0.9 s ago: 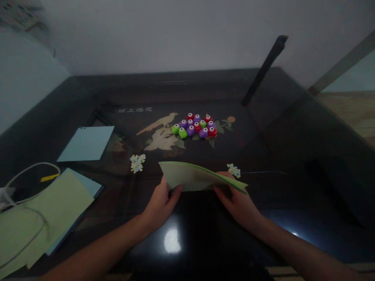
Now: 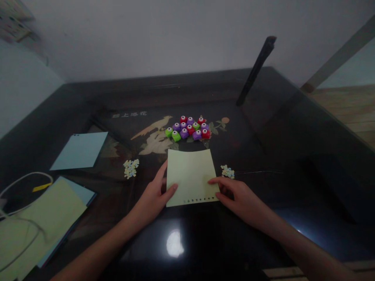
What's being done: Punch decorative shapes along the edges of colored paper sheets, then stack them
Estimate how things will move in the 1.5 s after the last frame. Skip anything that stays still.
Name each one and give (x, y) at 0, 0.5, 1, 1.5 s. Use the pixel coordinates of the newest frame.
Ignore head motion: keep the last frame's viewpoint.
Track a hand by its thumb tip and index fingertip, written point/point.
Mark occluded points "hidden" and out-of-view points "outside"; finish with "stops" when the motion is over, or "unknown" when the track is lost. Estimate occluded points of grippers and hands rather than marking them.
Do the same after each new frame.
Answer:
left hand: (176, 183)/(169, 162) (171, 184)/(176, 173) (172, 183)/(178, 173) (174, 184)/(180, 173)

